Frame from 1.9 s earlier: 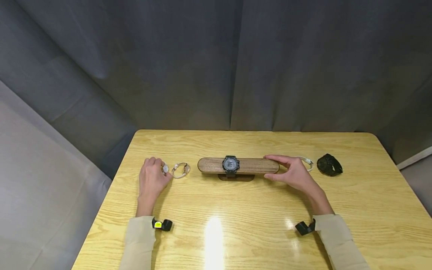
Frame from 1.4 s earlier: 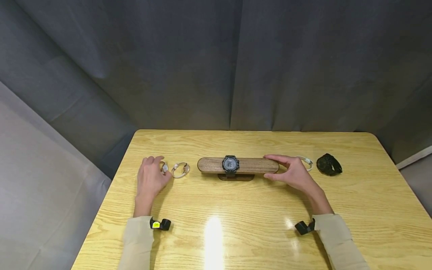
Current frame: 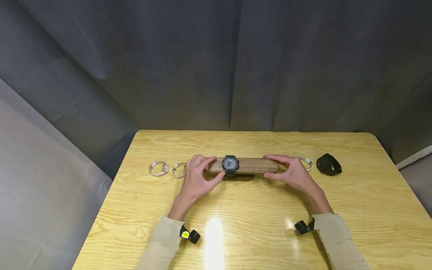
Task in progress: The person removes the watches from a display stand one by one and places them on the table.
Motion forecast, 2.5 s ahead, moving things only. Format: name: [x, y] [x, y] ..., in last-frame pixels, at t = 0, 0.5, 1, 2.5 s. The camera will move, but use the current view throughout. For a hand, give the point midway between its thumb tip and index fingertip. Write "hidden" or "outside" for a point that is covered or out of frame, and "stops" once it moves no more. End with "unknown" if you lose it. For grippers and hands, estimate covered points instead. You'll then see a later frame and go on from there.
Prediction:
black digital sports watch with grey face: [230, 165] [230, 164] [230, 165] [221, 164]
left hand: [227, 166] [234, 166] [235, 166] [227, 166]

